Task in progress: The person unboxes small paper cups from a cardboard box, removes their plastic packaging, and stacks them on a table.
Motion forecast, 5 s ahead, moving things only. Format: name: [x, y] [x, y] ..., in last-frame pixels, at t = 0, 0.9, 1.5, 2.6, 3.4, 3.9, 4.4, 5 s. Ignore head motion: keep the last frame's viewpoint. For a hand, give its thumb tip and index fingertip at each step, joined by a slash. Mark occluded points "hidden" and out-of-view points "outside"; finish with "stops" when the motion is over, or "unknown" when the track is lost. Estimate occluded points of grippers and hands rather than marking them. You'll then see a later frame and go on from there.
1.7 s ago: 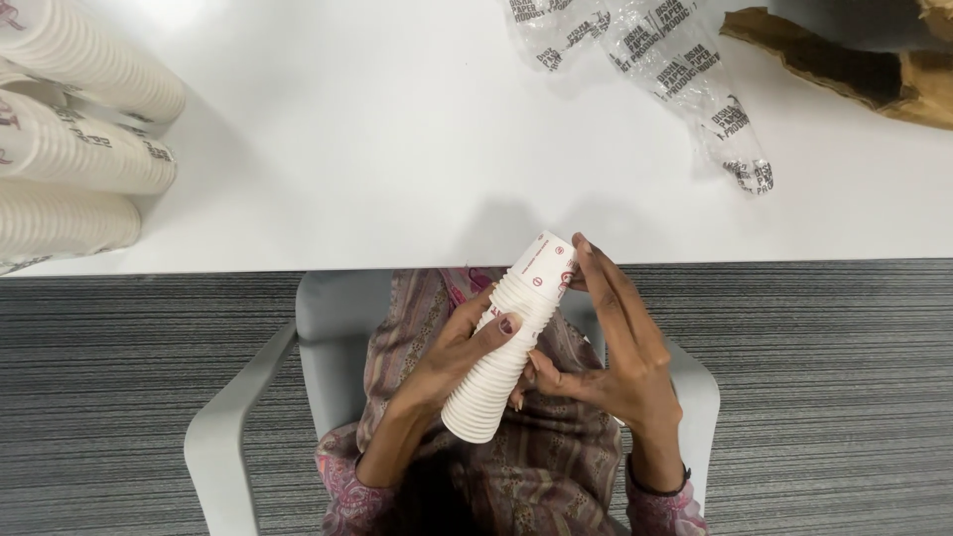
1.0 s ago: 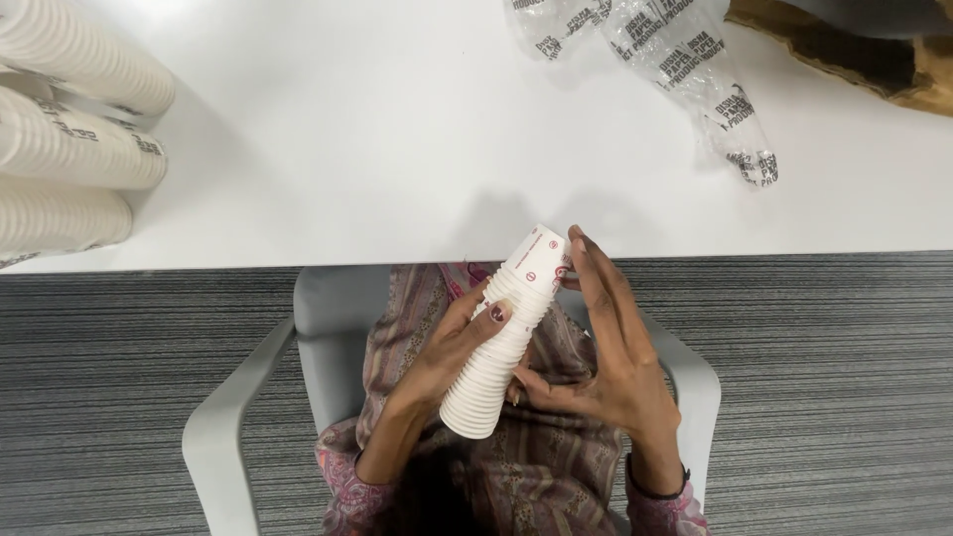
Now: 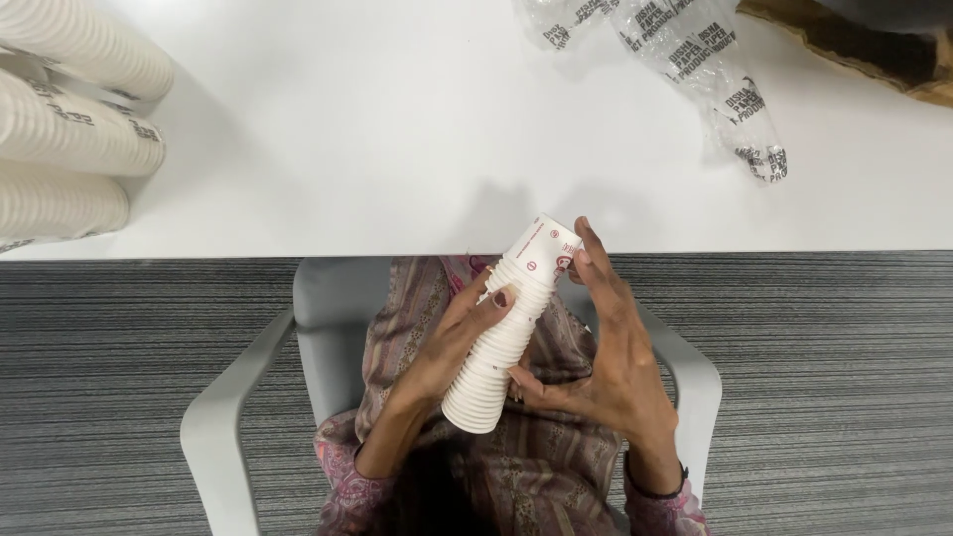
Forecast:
tall stack of white paper cups: [508, 326] [501, 322] [503, 318] [489, 301] [458, 277] [431, 269] [473, 278] [604, 276]
white paper cup with red print: hidden hidden hidden hidden [464, 377] [521, 418] hidden hidden
left hand: [505, 300]/[519, 264] [500, 295]/[521, 266] [499, 291]/[520, 263] [483, 275]/[506, 245] [448, 260]/[481, 250] [412, 262]/[462, 226] [446, 274]/[449, 243] [581, 249]/[578, 239]
right hand: [505, 371]/[583, 254] [499, 392]/[565, 254] [497, 395]/[556, 259] [496, 398]/[528, 285] [490, 396]/[513, 370] [549, 435]/[569, 412] outside [560, 332]/[617, 253]

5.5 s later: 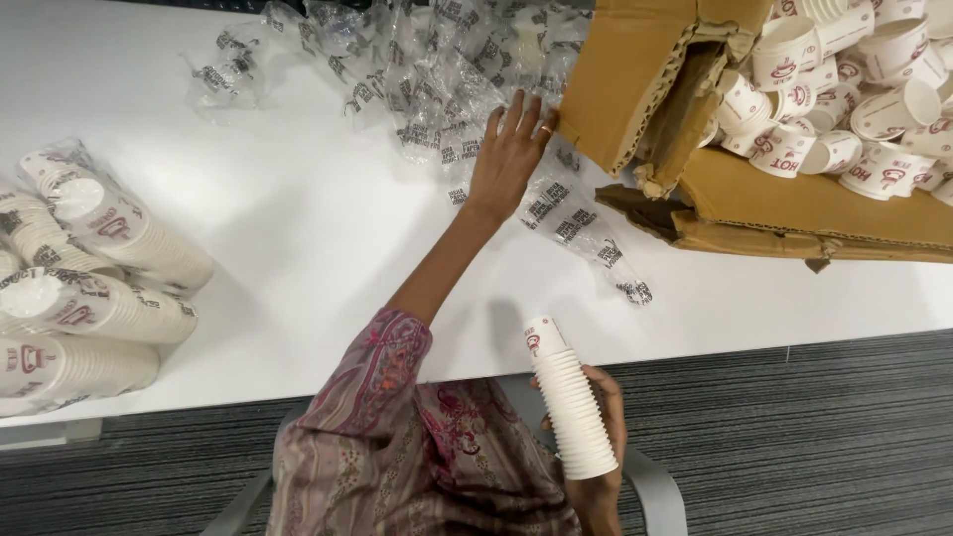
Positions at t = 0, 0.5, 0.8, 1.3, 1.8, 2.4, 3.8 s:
tall stack of white paper cups: [569, 398] [537, 398] [505, 388] [525, 383] [514, 374] [495, 356] [470, 343]
clear printed plastic sleeve: hidden [428, 281] [417, 287] [441, 324] [435, 318] [455, 304] [469, 325]
left hand: [514, 141]/[544, 99] [450, 272]/[450, 264] [458, 339]/[458, 327] [470, 364]/[475, 352] [474, 362]/[476, 353] [479, 366]/[487, 350] [477, 425]/[463, 380]
right hand: [589, 429]/[583, 365] [549, 417]/[549, 368] [522, 417]/[522, 354] [525, 404]/[541, 348] [518, 425]/[531, 333] [526, 390]/[540, 361] [503, 399]/[514, 397]

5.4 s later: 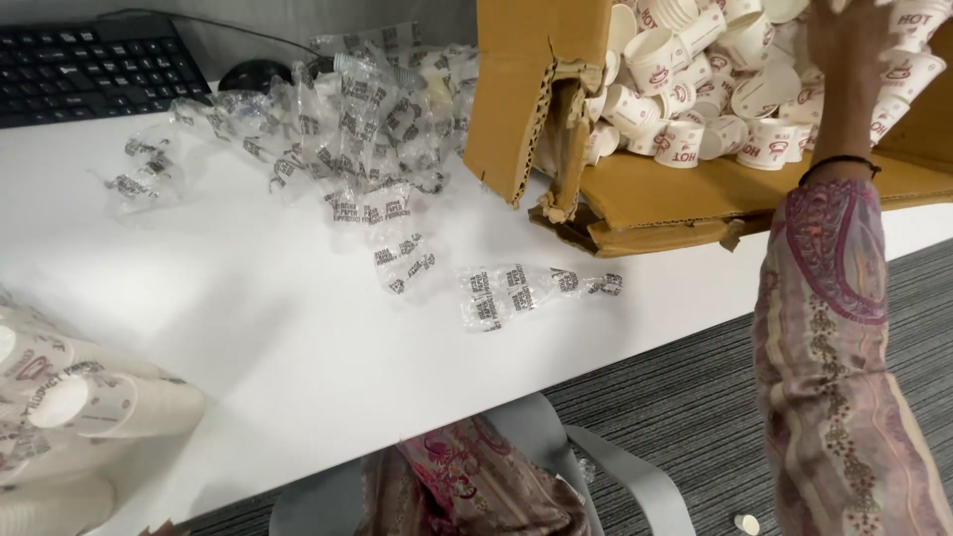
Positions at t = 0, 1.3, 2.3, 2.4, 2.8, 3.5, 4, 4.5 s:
stack of white HOT paper cups: hidden [584, 296] [431, 441] [437, 434] [441, 451] [432, 432] [453, 449] [435, 450]
white paper cup with red print: hidden hidden [600, 300] [516, 402] [448, 444] hidden hidden hidden
white paper cup with red print: hidden [727, 161] [727, 161] [727, 161] [727, 161] [638, 285] [466, 441] [446, 438]
left hand: [141, 488]/[153, 481] [439, 430]/[454, 403] [440, 453]/[438, 420] [441, 445]/[436, 413] [444, 462]/[442, 422] [429, 427]/[431, 393] [457, 452]/[462, 410] [434, 444]/[439, 414]
right hand: outside [566, 330]/[589, 254] [623, 272]/[603, 257] [517, 384]/[500, 349] [609, 270]/[608, 241] [661, 312]/[648, 304] [487, 416]/[481, 410] [639, 144]/[638, 140]

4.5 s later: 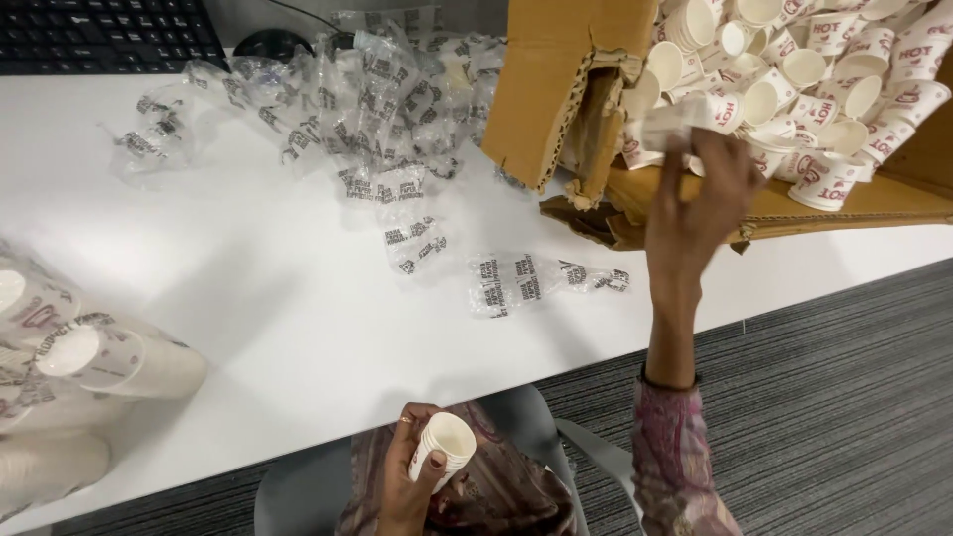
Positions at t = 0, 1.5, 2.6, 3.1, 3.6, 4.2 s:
stack of white HOT paper cups: [441, 450] [452, 448] [427, 460] hidden hidden [419, 455]
white paper cup with red print: hidden hidden [653, 112] [653, 112] [653, 112] [427, 441]
left hand: [442, 443]/[444, 413] [464, 443]/[423, 388] [413, 466]/[399, 400] unknown
right hand: [666, 159]/[665, 155] [476, 450]/[461, 446] [468, 464]/[466, 462] [633, 239]/[631, 230] [663, 115]/[675, 116] [534, 331]/[531, 324]

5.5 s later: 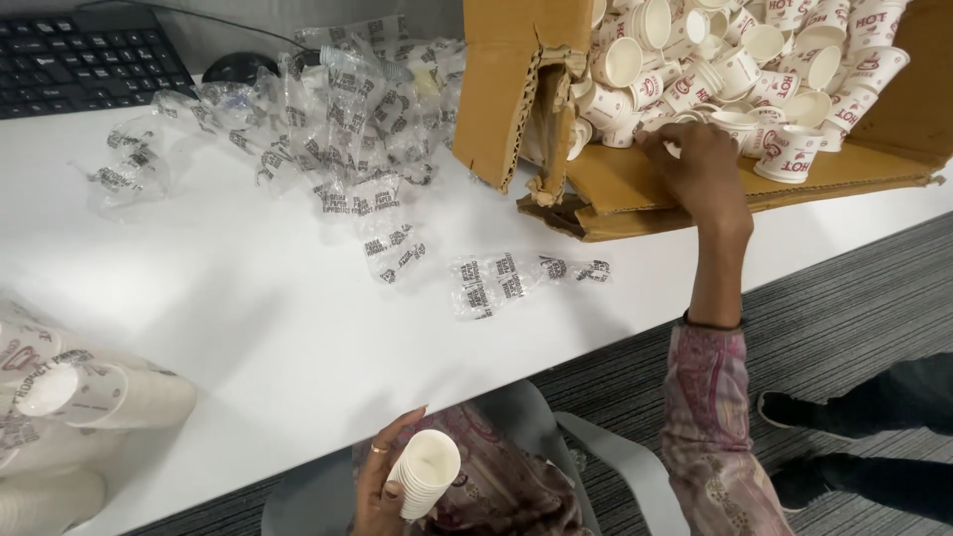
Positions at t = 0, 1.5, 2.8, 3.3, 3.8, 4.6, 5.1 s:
stack of white HOT paper cups: [423, 472] [423, 434] [407, 464] [409, 453] [400, 449] [399, 491] [402, 502]
torn cardboard box of cups: [703, 101] [703, 101] hidden hidden [483, 223] stops
left hand: [394, 472]/[410, 415] [397, 441]/[406, 387] [403, 449]/[403, 390] [402, 441]/[401, 382] [387, 444]/[396, 375] [397, 446]/[396, 389] [414, 466]/[406, 405]
right hand: [654, 135]/[663, 129] [585, 262]/[578, 244] unknown

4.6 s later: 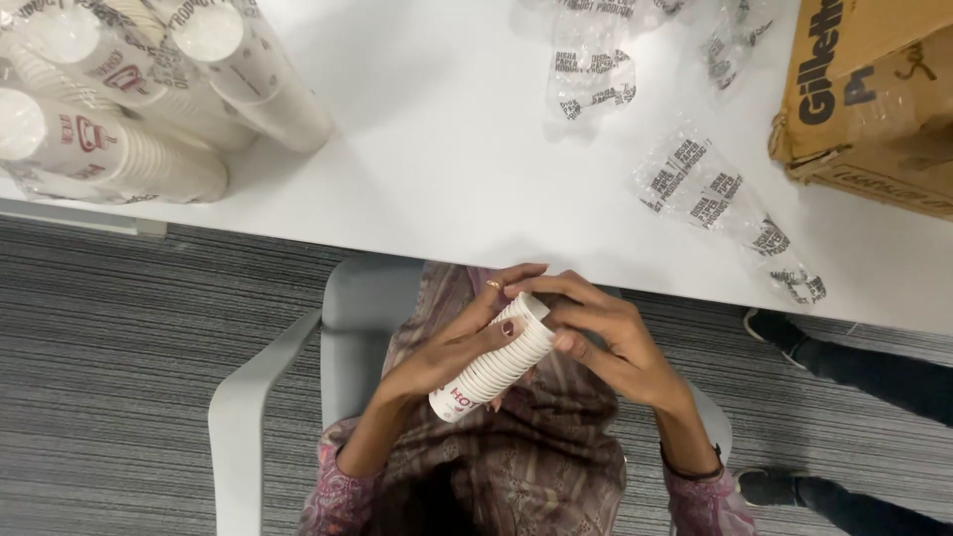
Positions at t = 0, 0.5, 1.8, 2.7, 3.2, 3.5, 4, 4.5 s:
stack of white HOT paper cups: [491, 359] [488, 370] [481, 375] stops
left hand: [516, 319]/[528, 259] [520, 346]/[526, 280] [513, 361]/[520, 300] [511, 358]/[522, 295] [504, 359]/[505, 296] [506, 363]/[508, 297] [508, 362]/[522, 299] [507, 364]/[519, 300]
right hand: [551, 342]/[540, 340] [550, 368]/[549, 304] [530, 386]/[502, 332] [523, 388]/[503, 328] [518, 402]/[487, 340] [513, 397]/[492, 341] [513, 395]/[488, 337] [524, 394]/[499, 337]

